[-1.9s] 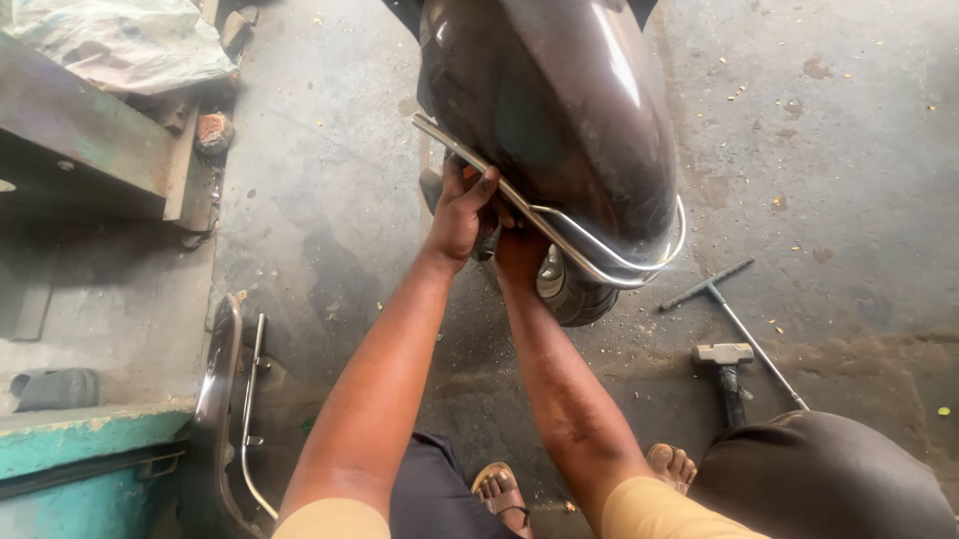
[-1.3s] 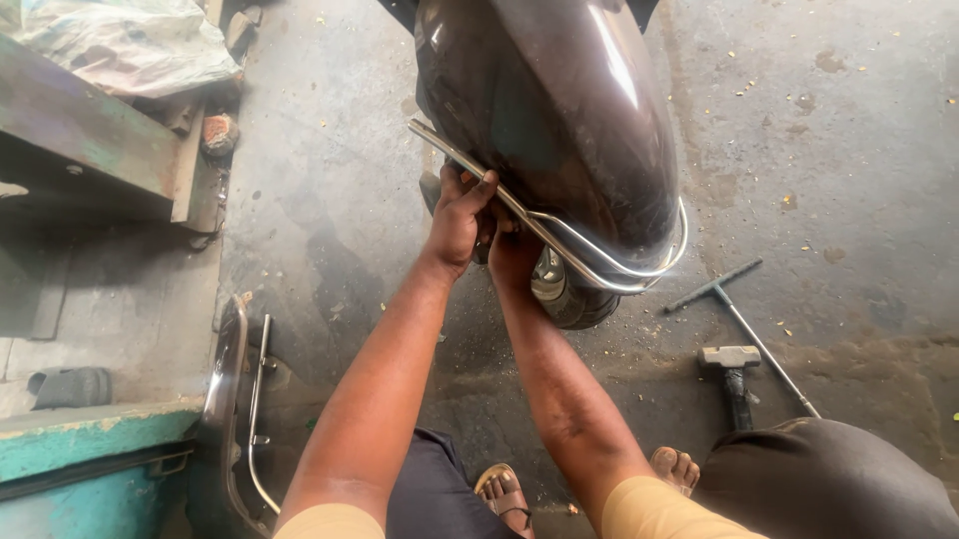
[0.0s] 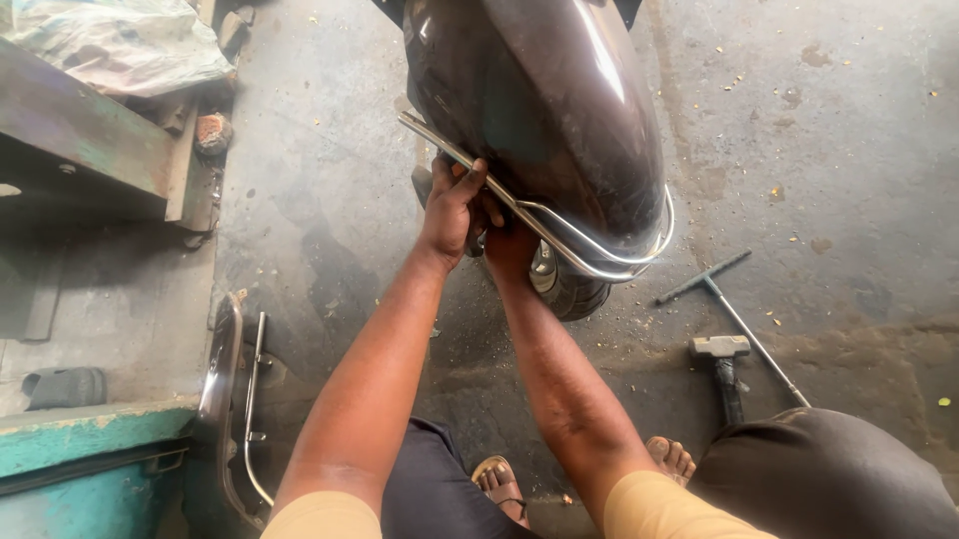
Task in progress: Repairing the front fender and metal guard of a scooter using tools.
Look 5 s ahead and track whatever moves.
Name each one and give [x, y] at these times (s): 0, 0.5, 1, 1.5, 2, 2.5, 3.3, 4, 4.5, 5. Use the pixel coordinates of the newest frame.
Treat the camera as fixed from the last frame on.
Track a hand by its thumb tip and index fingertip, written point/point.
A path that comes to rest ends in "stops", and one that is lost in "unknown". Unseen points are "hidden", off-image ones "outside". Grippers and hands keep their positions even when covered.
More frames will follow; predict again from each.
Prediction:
right hand: [492, 202]/[494, 195] [496, 202]/[493, 198] [509, 209]/[510, 200] [515, 209]/[513, 207] [491, 206]/[497, 192] [488, 203]/[497, 196] [512, 208]/[518, 208] [519, 209]/[528, 205] [496, 205]/[504, 189] [497, 211]/[506, 197]

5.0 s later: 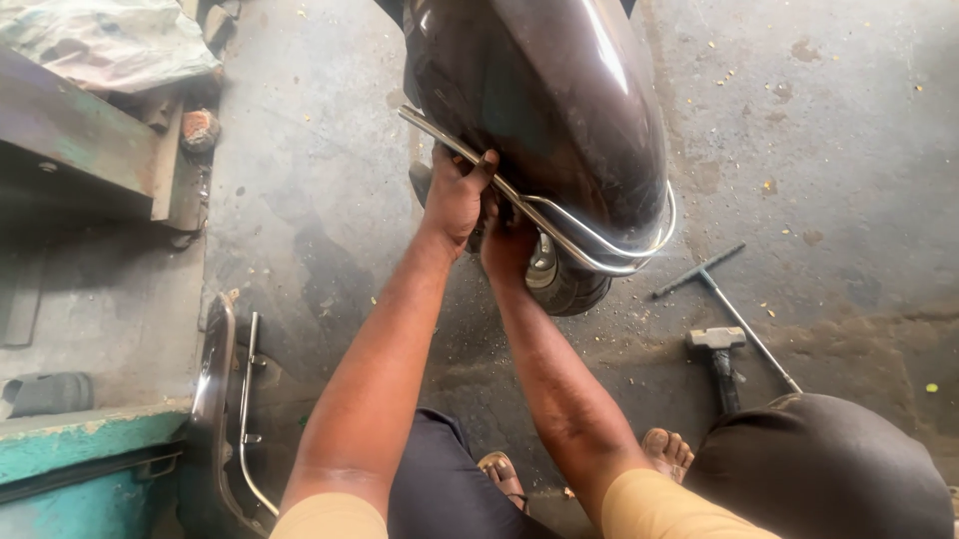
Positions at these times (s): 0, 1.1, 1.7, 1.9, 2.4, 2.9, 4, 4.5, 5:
right hand: [492, 202]/[501, 188] [499, 203]/[504, 193] [512, 204]/[523, 196] [499, 207]/[506, 184] [516, 202]/[521, 195] [509, 201]/[513, 198] [500, 203]/[508, 185] [520, 206]/[525, 199] [516, 204]/[521, 200]

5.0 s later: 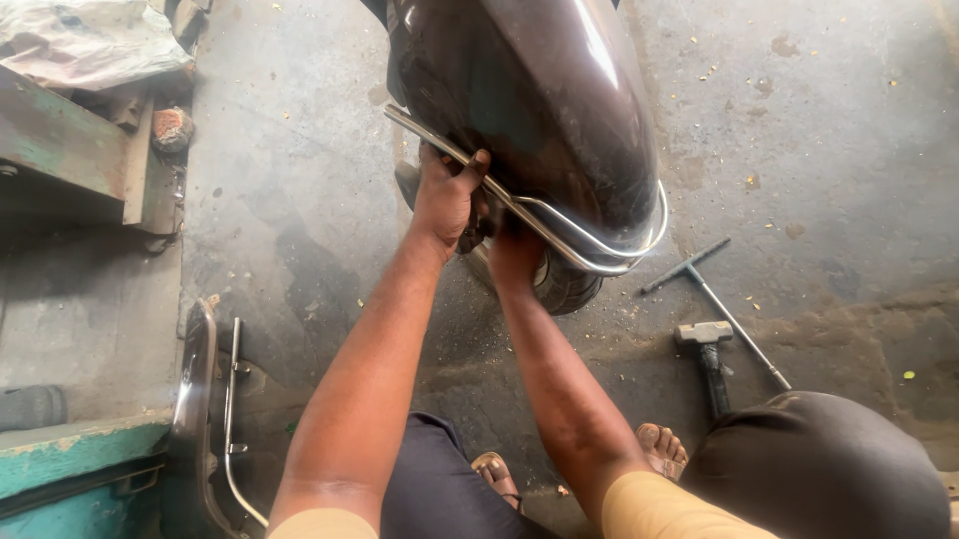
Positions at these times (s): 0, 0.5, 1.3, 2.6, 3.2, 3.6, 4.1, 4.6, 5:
right hand: [503, 204]/[507, 200] [498, 201]/[504, 194] [501, 204]/[503, 206] [505, 205]/[509, 199] [483, 196]/[493, 181] [492, 195]/[496, 180] [479, 196]/[489, 178] [494, 187]/[502, 182] [481, 192]/[479, 179]

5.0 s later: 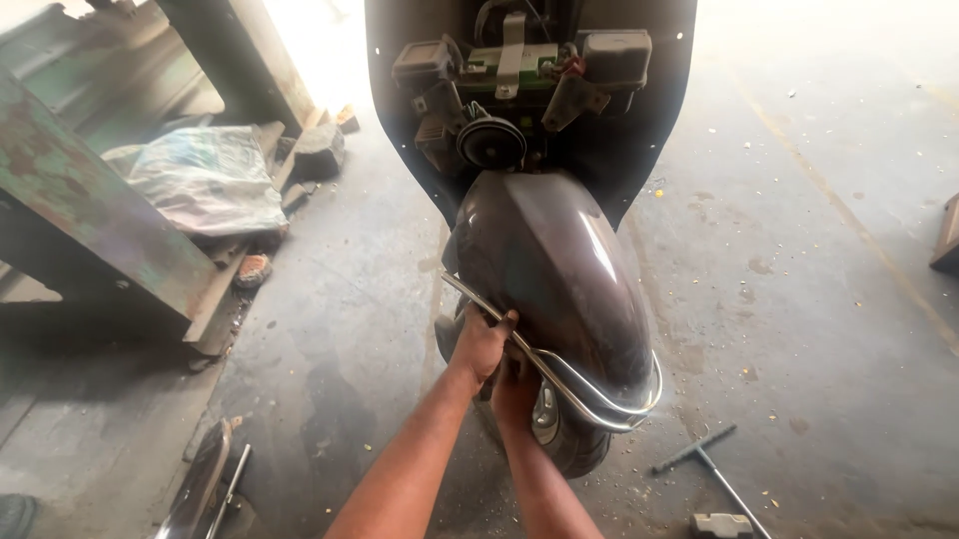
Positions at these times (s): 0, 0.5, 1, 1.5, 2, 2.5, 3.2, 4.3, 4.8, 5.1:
right hand: [508, 353]/[507, 342] [510, 344]/[514, 331] [516, 348]/[514, 342] [518, 347]/[522, 339] [508, 345]/[521, 334] [523, 346]/[519, 339] [511, 343]/[515, 331] [536, 355]/[531, 353] [536, 353]/[534, 349] [526, 351]/[522, 347]

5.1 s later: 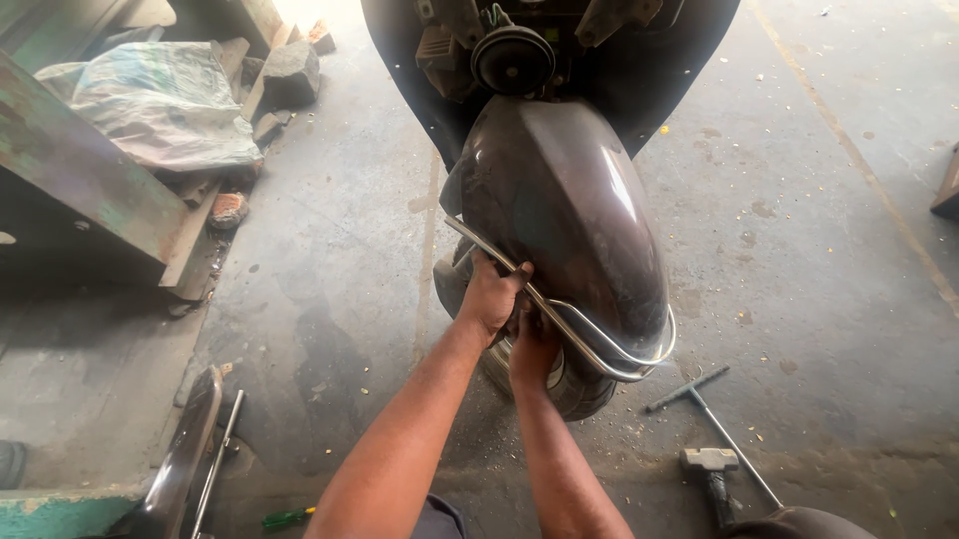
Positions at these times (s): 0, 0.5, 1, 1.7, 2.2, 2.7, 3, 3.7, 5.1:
right hand: [525, 304]/[521, 300] [535, 309]/[531, 309] [535, 309]/[531, 299] [510, 304]/[516, 292] [527, 305]/[535, 298] [490, 297]/[504, 283] [502, 302]/[519, 286] [512, 308]/[523, 297] [509, 304]/[511, 290]

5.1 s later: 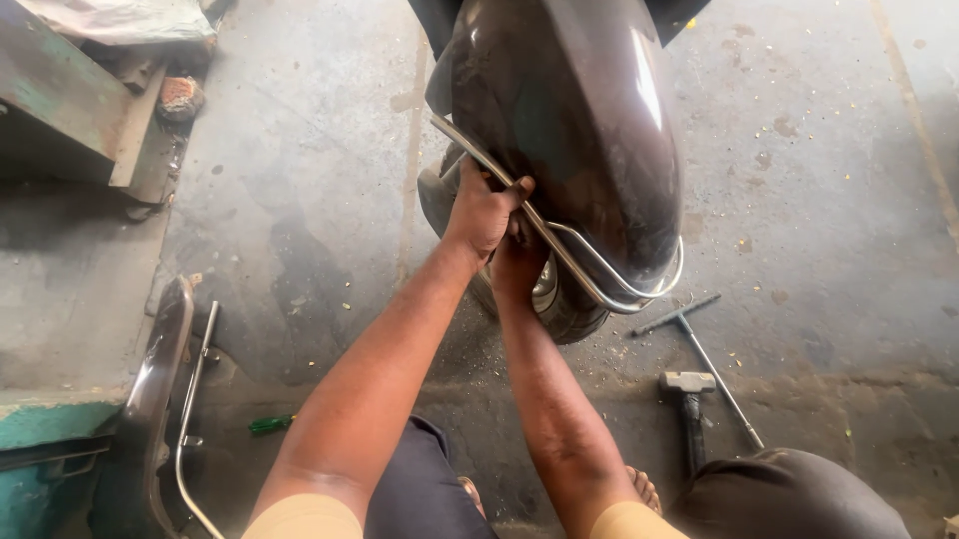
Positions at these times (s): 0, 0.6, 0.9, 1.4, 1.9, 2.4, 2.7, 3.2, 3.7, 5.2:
right hand: [509, 218]/[511, 202] [525, 224]/[533, 216] [514, 224]/[530, 212] [509, 219]/[515, 208] [532, 225]/[545, 220] [535, 229]/[537, 218] [530, 222]/[529, 220] [533, 219]/[526, 232] [508, 214]/[518, 201] [520, 223]/[535, 204]

